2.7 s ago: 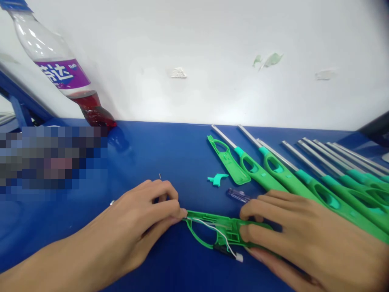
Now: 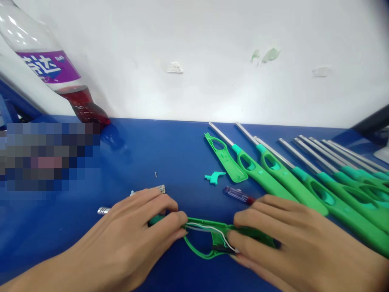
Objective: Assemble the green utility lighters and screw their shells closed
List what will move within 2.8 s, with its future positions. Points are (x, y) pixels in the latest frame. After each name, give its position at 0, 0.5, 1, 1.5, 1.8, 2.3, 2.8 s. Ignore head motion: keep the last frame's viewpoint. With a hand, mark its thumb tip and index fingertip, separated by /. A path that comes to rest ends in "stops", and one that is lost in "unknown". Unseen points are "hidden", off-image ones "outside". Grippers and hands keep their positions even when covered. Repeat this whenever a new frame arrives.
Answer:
left hand: (176, 223)/(186, 226) (182, 232)/(191, 227) (172, 229)/(189, 227) (168, 233)/(189, 226) (173, 229)/(192, 227) (182, 228)/(190, 226) (207, 183)/(211, 173)
right hand: (240, 244)/(232, 246) (239, 242)/(225, 254) (243, 254)/(226, 260) (239, 242)/(227, 254) (247, 252)/(230, 248) (242, 245)/(231, 249) (230, 243)/(228, 245)

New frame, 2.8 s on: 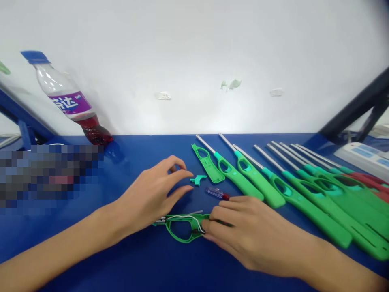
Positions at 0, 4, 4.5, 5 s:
open green lighter body with metal tube and wires: (191, 225) (195, 218) (197, 222) (202, 226)
teal plastic trigger: (198, 179) hidden (196, 235) (197, 236)
right hand: (207, 231)/(206, 233) (209, 213)/(207, 223) (208, 220)/(207, 230) unknown

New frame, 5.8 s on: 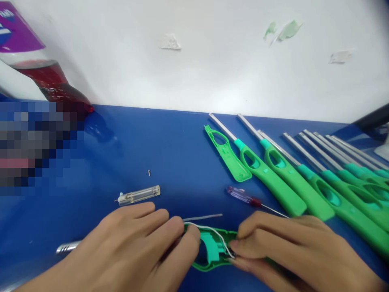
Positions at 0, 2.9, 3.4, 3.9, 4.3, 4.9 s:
open green lighter body with metal tube and wires: (218, 243) (220, 234) (219, 233) stops
teal plastic trigger: (211, 247) (216, 236) (215, 236) stops
left hand: (182, 241)/(193, 243) (162, 221)/(165, 242) unknown
right hand: (240, 253)/(234, 259) (242, 245)/(246, 257) unknown

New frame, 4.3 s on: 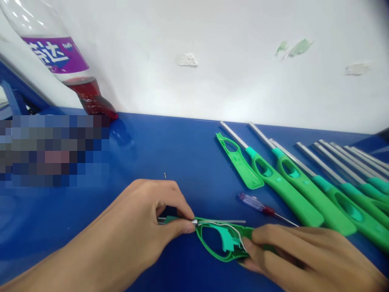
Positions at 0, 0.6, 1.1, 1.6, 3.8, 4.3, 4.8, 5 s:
open green lighter body with metal tube and wires: (231, 235) (231, 236) (231, 237) (231, 239) hidden (240, 243) stops
clear plastic fuel tank: hidden hidden hidden hidden hidden (198, 209) (195, 199) (194, 195)
left hand: (191, 218)/(193, 230) (190, 215)/(192, 227) (192, 215)/(192, 232) (199, 214)/(212, 220) unknown
right hand: (261, 251)/(253, 261) (261, 255)/(252, 263) (268, 260)/(244, 254) (284, 241)/(236, 233) unknown

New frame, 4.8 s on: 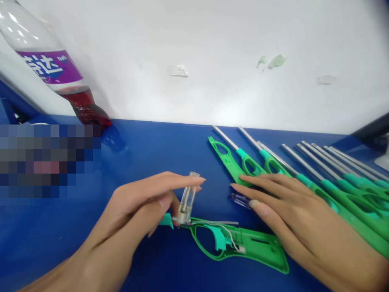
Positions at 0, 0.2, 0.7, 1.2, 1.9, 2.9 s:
clear plastic fuel tank: (187, 201) (186, 198) (184, 190) (184, 189) (183, 187) (182, 180)
green lighter shell cover: (231, 164) (234, 164) (234, 165) (237, 169) (248, 165) (232, 169)
right hand: (251, 205)/(232, 188) (253, 204)/(235, 185) (251, 203)/(233, 191) (259, 194)/(245, 181) (278, 184)/(261, 170) (261, 196)/(254, 201)

